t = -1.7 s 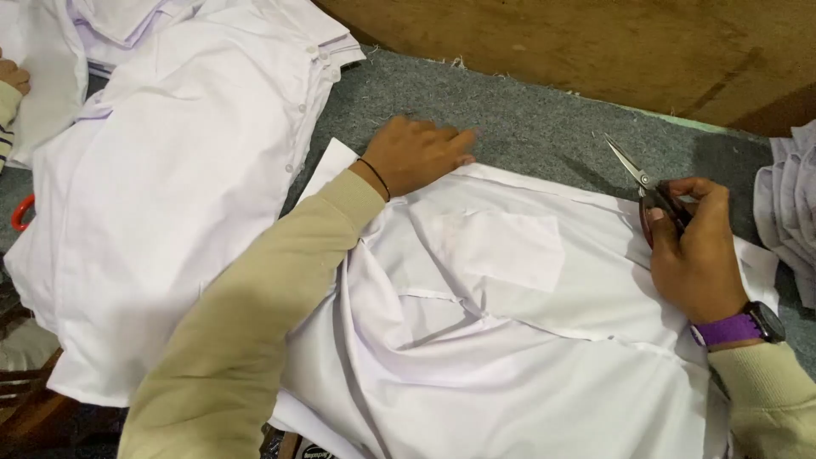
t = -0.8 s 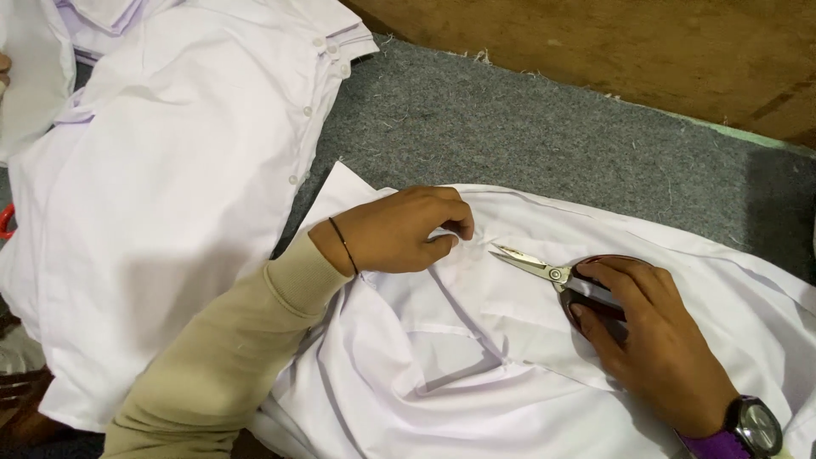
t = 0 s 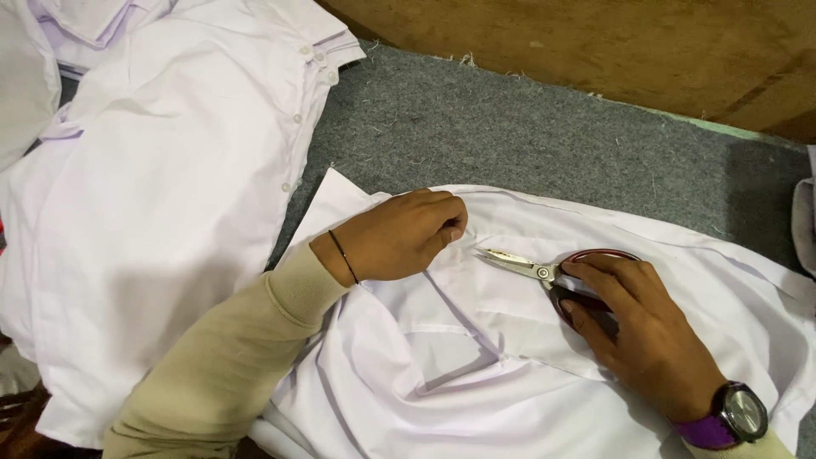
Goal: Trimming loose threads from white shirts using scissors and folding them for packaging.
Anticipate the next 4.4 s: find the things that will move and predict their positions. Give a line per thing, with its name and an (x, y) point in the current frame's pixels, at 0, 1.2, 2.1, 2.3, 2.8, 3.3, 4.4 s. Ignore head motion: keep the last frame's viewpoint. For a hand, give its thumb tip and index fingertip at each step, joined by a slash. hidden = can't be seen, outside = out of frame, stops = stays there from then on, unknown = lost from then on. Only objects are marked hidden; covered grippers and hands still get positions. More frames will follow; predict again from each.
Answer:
red-handled scissors: (556, 275) (551, 275) (553, 276) (553, 277) (559, 286) (558, 287) (540, 265)
left hand: (456, 230)/(454, 236) (447, 234)/(459, 238) (435, 224)/(458, 236) (441, 227)/(458, 238) (451, 248)/(463, 246) (454, 239)/(452, 247) (455, 237)/(450, 246)
right hand: (569, 307)/(566, 263) (560, 307)/(559, 263) (561, 310)/(556, 266) (564, 309)/(559, 266) (570, 317)/(569, 273) (568, 318)/(567, 274) (549, 293)/(538, 246)

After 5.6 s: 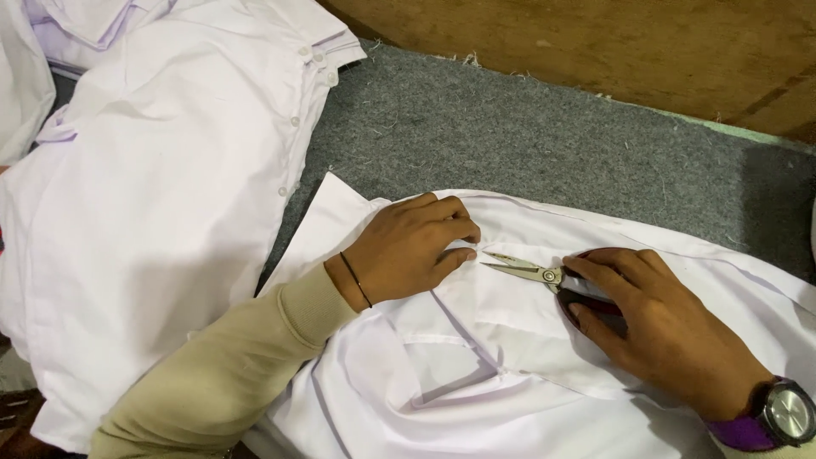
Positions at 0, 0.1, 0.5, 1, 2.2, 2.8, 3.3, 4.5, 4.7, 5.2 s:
red-handled scissors: (561, 278) (562, 278) (562, 274) (557, 274) (567, 263) (568, 263) (569, 263) (545, 279) stops
left hand: (472, 253)/(472, 243) (471, 252)/(472, 244) (480, 264)/(477, 236) (480, 267)/(482, 225) (446, 190)/(448, 193) (407, 147)/(414, 149) (450, 239)/(467, 237) (458, 242)/(456, 247) (449, 256)/(455, 255) (458, 249)/(451, 255)
right hand: (570, 312)/(564, 258) (569, 313)/(562, 260) (569, 306)/(567, 263) (564, 308)/(562, 263) (575, 293)/(573, 249) (577, 295)/(573, 250) (576, 294)/(574, 247) (557, 309)/(550, 265) stops

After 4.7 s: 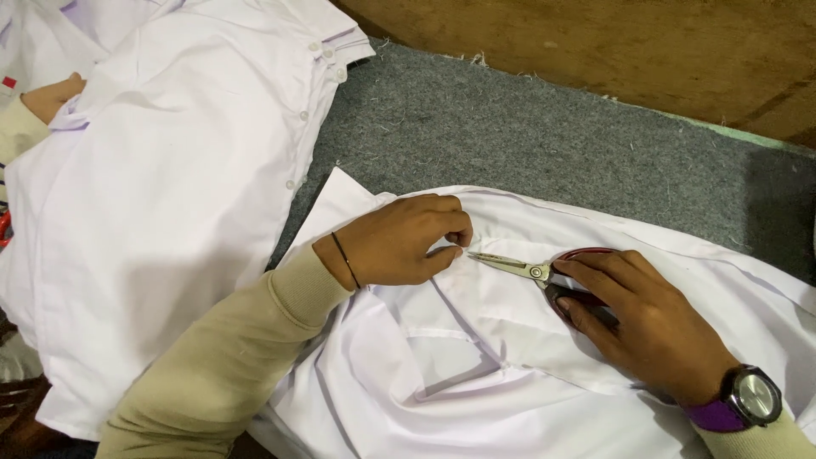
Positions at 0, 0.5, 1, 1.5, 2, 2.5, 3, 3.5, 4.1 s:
right hand: (560, 305)/(555, 263) (559, 304)/(555, 262) (560, 305)/(553, 262) (560, 306)/(554, 261) (551, 303)/(548, 263) (544, 301)/(547, 263) (548, 302)/(546, 262) (547, 304)/(544, 262) (544, 296)/(540, 255)

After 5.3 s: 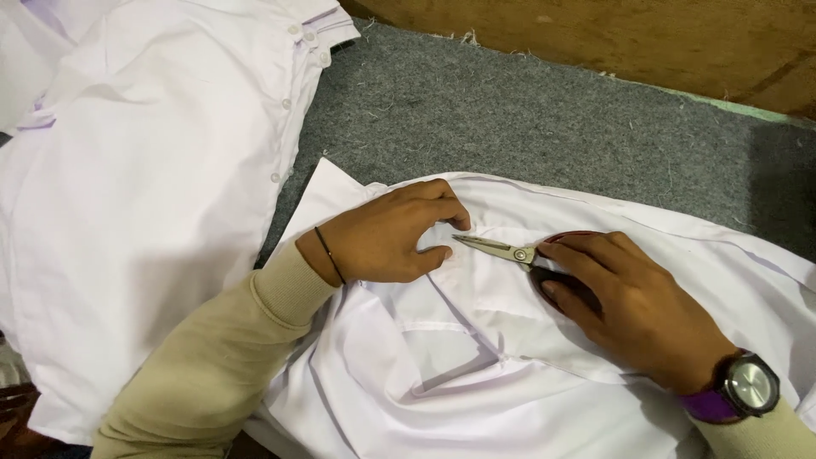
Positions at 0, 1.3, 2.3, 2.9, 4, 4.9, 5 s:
red-handled scissors: (535, 259) (543, 261) (513, 255) (510, 255) (502, 254) stops
left hand: (445, 253)/(466, 232) (453, 231)/(453, 234) (454, 232)/(451, 239) (455, 232)/(452, 239) (434, 231)/(450, 239) stops
right hand: (545, 288)/(537, 247) (555, 295)/(548, 244) (520, 284)/(514, 241) (517, 284)/(511, 239) (509, 286)/(506, 237) stops

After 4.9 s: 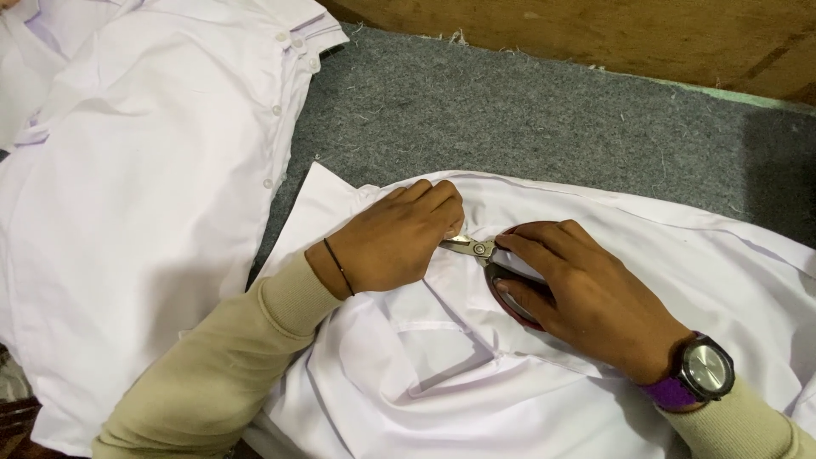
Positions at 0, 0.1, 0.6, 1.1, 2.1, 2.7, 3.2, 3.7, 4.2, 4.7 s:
red-handled scissors: (493, 254) (492, 253) (492, 254) (491, 254) (489, 256) (549, 235) (554, 250) (567, 252) (553, 252) (567, 242)
left hand: (423, 235)/(446, 236) (424, 235)/(446, 235) (425, 235)/(448, 237) (424, 235)/(446, 236) (428, 238)/(450, 238) (405, 160)/(426, 149) (448, 237)/(449, 238) (479, 270)/(479, 209) (480, 273)/(481, 202) (472, 245)/(470, 229)
right hand: (500, 288)/(496, 239) (499, 288)/(496, 239) (497, 289)/(495, 236) (493, 289)/(494, 236) (488, 290)/(490, 240) (555, 271)/(563, 220) (561, 286)/(561, 234) (576, 285)/(573, 237) (556, 285)/(553, 243) (570, 275)/(570, 228)

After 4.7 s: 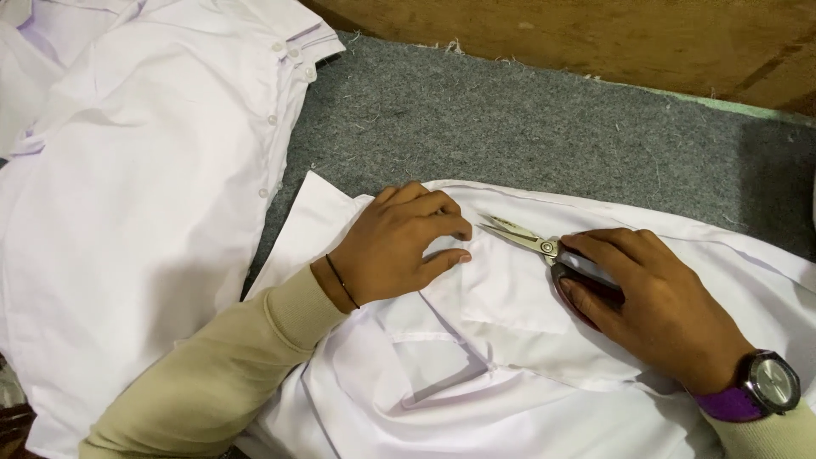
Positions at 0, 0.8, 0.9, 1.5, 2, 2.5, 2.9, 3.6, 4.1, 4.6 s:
red-handled scissors: (560, 254) (580, 232) (581, 233) (584, 233) (651, 180) (705, 156) (699, 175) stops
left hand: (466, 255)/(465, 239) (472, 318)/(496, 231) (469, 322)/(500, 239) (487, 331)/(528, 295) (488, 331)/(530, 299) (489, 330)/(529, 282) (488, 330)/(528, 283) (494, 266)/(510, 211) (499, 288)/(508, 252) (493, 299)/(522, 277)
right hand: (565, 285)/(564, 238) (587, 264)/(594, 215) (586, 263)/(593, 215) (586, 262)/(593, 214) (668, 209)/(668, 178) (721, 214)/(702, 161) (616, 239)/(615, 200) (589, 300)/(613, 302) (583, 315)/(611, 317) (575, 313)/(590, 294)

